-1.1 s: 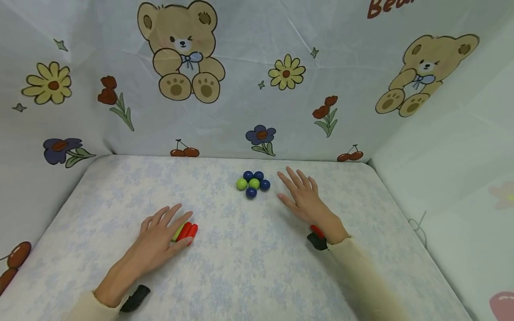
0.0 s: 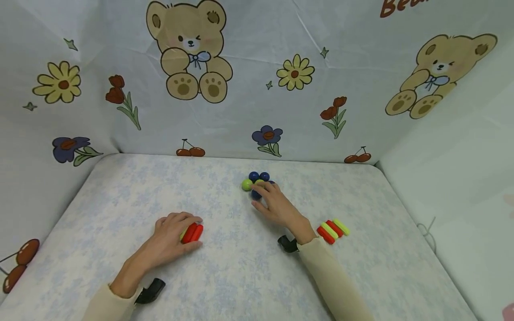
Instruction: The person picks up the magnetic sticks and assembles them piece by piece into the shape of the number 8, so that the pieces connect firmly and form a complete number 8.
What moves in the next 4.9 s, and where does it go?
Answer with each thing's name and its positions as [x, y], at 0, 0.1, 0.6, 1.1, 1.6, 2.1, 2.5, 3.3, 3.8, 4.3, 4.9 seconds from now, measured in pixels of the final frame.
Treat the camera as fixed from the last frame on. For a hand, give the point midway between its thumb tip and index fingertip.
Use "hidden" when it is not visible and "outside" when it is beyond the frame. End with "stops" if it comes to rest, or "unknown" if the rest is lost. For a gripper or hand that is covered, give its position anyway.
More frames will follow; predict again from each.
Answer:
blue magnetic ball: [256, 194] [256, 194] [258, 203] [268, 209] [273, 215] stops
red magnetic stick: [197, 234] [197, 234] [197, 234] [198, 235] [202, 235] [214, 225] [229, 219] [256, 217] stops
left hand: [204, 233] [204, 233] [203, 235] [203, 236] [204, 240] [217, 229] [232, 225] [259, 220] stops
right hand: [255, 196] [255, 197] [257, 204] [267, 211] [273, 218] stops

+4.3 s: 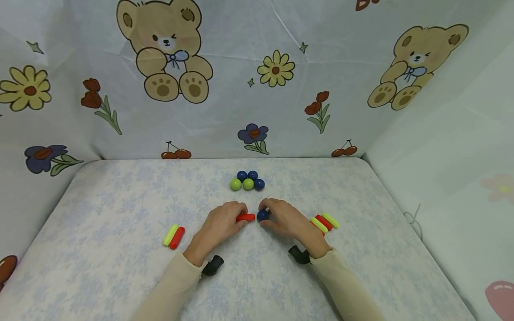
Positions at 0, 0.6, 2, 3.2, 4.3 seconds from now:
green magnetic ball: [235, 185] [235, 185] [235, 185] [232, 195] [232, 211]
left hand: [250, 221] [250, 221] [238, 200] [240, 196] [238, 214]

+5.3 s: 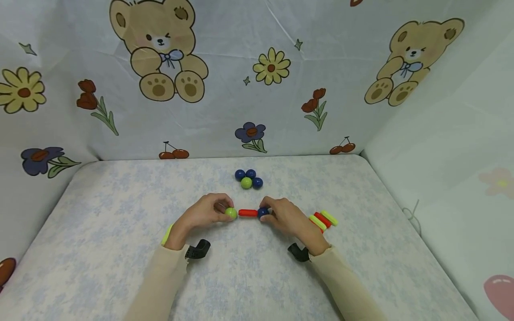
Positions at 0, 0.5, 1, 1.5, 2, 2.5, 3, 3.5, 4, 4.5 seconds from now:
yellow-green magnetic stick: [166, 235] [166, 235] [166, 235] [166, 235] [166, 235] [169, 234] [168, 231] [170, 225] [190, 223] [217, 229]
left hand: [235, 215] [235, 215] [227, 207] [206, 215] [179, 230] [177, 234] [177, 230] [179, 225] [198, 224] [225, 225]

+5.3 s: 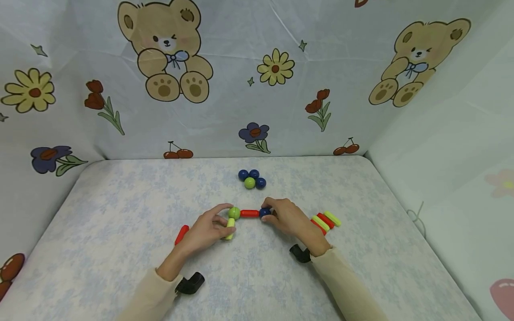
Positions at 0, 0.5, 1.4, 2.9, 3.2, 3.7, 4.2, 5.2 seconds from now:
blue magnetic ball: [261, 183] [261, 183] [261, 183] [273, 191] [273, 194] [263, 208] [251, 230] [237, 242]
right hand: [264, 216] [264, 213] [263, 188] [274, 192] [272, 196] [263, 210] [253, 233] [240, 245]

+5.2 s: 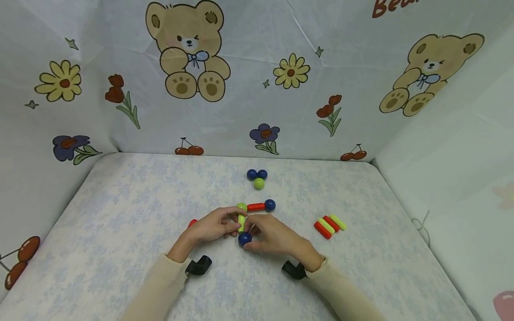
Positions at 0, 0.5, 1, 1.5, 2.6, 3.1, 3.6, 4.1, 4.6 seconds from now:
right hand: [248, 242] [248, 241] [266, 211] [268, 209] [269, 209] [282, 211] [310, 225] [319, 227] [316, 233]

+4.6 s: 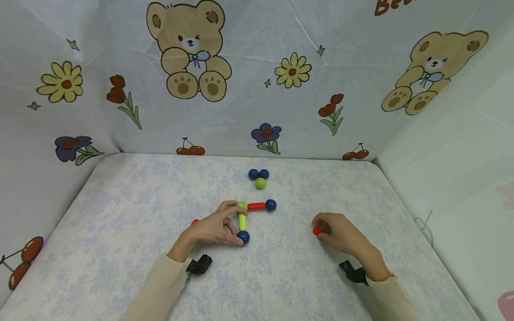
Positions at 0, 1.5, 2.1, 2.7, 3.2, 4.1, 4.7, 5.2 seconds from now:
red magnetic stick: [320, 232] [275, 225] [264, 229] [260, 232] stops
left hand: [248, 230] [248, 227] [249, 227] [249, 227] [249, 227] [252, 241] stops
right hand: [319, 233] [271, 228] [261, 231] [257, 235] [256, 237] [258, 237] [260, 231] [266, 202]

